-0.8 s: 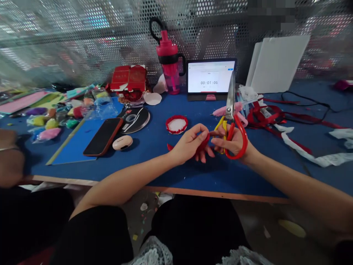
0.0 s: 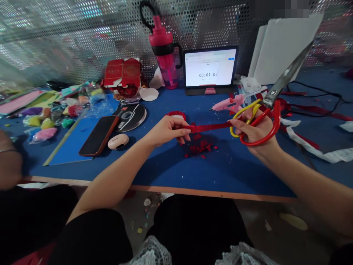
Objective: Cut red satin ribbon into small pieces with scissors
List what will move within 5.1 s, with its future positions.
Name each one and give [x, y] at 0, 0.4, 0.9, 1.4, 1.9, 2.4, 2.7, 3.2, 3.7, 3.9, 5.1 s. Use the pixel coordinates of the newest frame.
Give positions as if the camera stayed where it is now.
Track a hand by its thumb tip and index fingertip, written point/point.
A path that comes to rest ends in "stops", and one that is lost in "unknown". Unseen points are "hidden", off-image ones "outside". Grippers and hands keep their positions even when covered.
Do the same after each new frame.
large scissors with red and yellow handles: [270, 99] [270, 101] [257, 106] [253, 107] [252, 107] [250, 109] [250, 109] [252, 108] [255, 107] stops
red satin ribbon strip: [208, 127] [208, 125] [199, 138] [201, 136] [205, 135] [207, 136] [208, 136] [209, 135] [207, 131] [207, 129] [206, 134]
left hand: [192, 132]/[191, 133] [191, 131]/[189, 134] [180, 149]/[176, 157] [195, 138]/[192, 136] [195, 139]/[193, 138] [198, 139]/[196, 137] [199, 138]/[196, 140] [198, 139]/[198, 140] [191, 134]/[192, 135] [190, 130]/[189, 131] [184, 132]/[181, 129]
right hand: [230, 121]/[249, 121] [234, 118]/[252, 119] [226, 125]/[244, 124] [223, 127]/[241, 126] [223, 128]/[240, 128] [221, 129]/[238, 128] [220, 130]/[239, 127] [222, 127]/[239, 126] [225, 125]/[242, 125] [225, 125]/[242, 126] [227, 124]/[244, 124]

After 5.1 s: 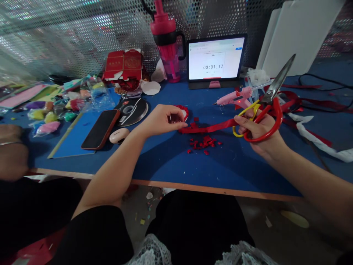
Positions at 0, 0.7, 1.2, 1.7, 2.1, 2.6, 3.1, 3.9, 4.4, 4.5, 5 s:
large scissors with red and yellow handles: [267, 99] [285, 87] [288, 85] [284, 87] [278, 92] [268, 99] [263, 101] [241, 112] [234, 115] [236, 115] [240, 114]
red satin ribbon strip: [210, 129] [217, 125] [214, 137] [218, 133] [211, 136] [203, 144] [206, 142] [219, 142] [218, 148] [217, 148] [220, 143]
left hand: [187, 126]/[183, 124] [182, 127]/[178, 127] [217, 136]/[208, 138] [218, 138]/[212, 145] [199, 146]/[205, 149] [178, 163]/[190, 161] [211, 154]/[209, 145] [231, 130]/[220, 134] [229, 135]/[218, 137] [227, 133]/[216, 136] [218, 142]/[217, 144]
right hand: [233, 118]/[251, 119] [252, 110]/[268, 110] [243, 120]/[264, 117] [239, 121]/[261, 117] [236, 121]/[257, 118] [229, 128]/[250, 125] [228, 129]/[248, 126] [223, 138]/[226, 139] [219, 145]/[224, 143] [219, 148]/[226, 146] [223, 137]/[228, 146]

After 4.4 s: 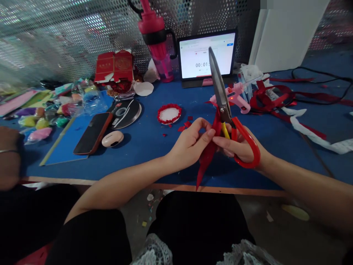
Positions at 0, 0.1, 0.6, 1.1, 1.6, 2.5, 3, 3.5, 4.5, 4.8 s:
large scissors with red and yellow handles: [224, 113] [226, 113] [230, 111] [231, 110] [220, 121] [227, 110] [221, 109] [212, 128] [214, 128] [214, 128]
red satin ribbon strip: [210, 147] [209, 147] [212, 142] [215, 145] [207, 144] [192, 165] [183, 154] [177, 154] [180, 155] [180, 155]
left hand: [219, 133]/[209, 136] [217, 131]/[208, 134] [210, 141]/[209, 143] [206, 143]/[209, 147] [211, 127]/[210, 134] [214, 149]/[213, 149] [197, 117]/[202, 123] [185, 106]/[187, 113] [187, 109]/[188, 117] [188, 108]/[188, 117]
right hand: [211, 144]/[216, 142] [211, 147]/[218, 144] [214, 136]/[220, 145] [214, 135]/[219, 143] [205, 148]/[213, 147] [209, 138]/[219, 137] [227, 121]/[218, 135] [221, 150]/[218, 148] [213, 144]/[224, 150] [212, 143]/[224, 150]

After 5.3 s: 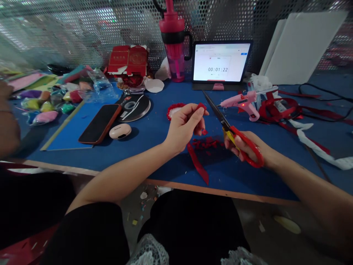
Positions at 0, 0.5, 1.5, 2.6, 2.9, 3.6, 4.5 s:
large scissors with red and yellow handles: [226, 126] [228, 123] [236, 122] [227, 129] stops
red satin ribbon strip: [194, 155] [205, 180] [201, 183] [192, 145] [192, 147] [190, 148] [189, 147]
left hand: [205, 107]/[207, 115] [230, 143]/[223, 149] [227, 145]/[223, 150] [202, 107]/[194, 111] [208, 112]/[200, 117] [211, 110]/[199, 115] [211, 110]/[198, 114]
right hand: [231, 137]/[228, 149] [240, 146]/[229, 150] [223, 142]/[229, 144] [224, 147]/[232, 143] [223, 146]/[234, 146] [226, 145]/[242, 146] [226, 144]/[246, 147]

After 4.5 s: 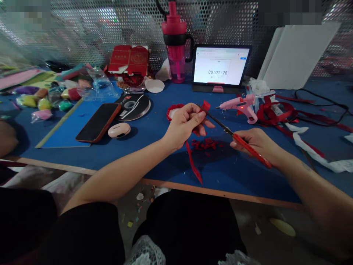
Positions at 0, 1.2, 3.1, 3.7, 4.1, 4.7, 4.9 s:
large scissors with red and yellow handles: [228, 130] [230, 125] [232, 123] [228, 130] [227, 131] stops
red satin ribbon strip: [189, 147] [191, 131] [198, 117] [196, 110] [198, 109] [203, 114] [203, 114]
left hand: [212, 111]/[198, 115] [202, 104]/[196, 112] [200, 111]/[202, 108] [199, 104]/[195, 111] [202, 105]/[196, 113] [208, 112]/[200, 118] [209, 113]/[201, 118]
right hand: [225, 145]/[244, 148] [227, 145]/[231, 142] [235, 137]/[236, 144] [228, 146]/[237, 146] [227, 148]/[237, 147] [225, 146]/[239, 149] [224, 146]/[239, 149]

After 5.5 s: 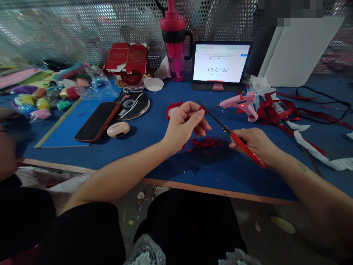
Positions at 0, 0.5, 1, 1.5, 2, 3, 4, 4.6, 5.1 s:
large scissors with red and yellow handles: [227, 130] [230, 125] [227, 129] [227, 131] [231, 123] [227, 130] [232, 118] [232, 121] [227, 127]
red satin ribbon strip: [197, 119] [197, 112] [203, 109] [205, 109] [203, 112] [205, 109] [197, 111] [198, 107] [200, 103]
left hand: [206, 109]/[201, 114] [202, 106]/[199, 110] [205, 108]/[200, 115] [206, 109]/[199, 115] [204, 107]/[203, 113] [208, 108]/[201, 116] [198, 108]/[203, 108] [199, 107]/[205, 114] [199, 104]/[198, 112]
right hand: [224, 143]/[241, 147] [231, 140]/[235, 143] [226, 147]/[237, 145] [225, 144]/[240, 148] [229, 137]/[239, 144] [226, 146]/[239, 147] [231, 138]/[236, 142] [234, 136]/[234, 140] [226, 149]/[234, 143]

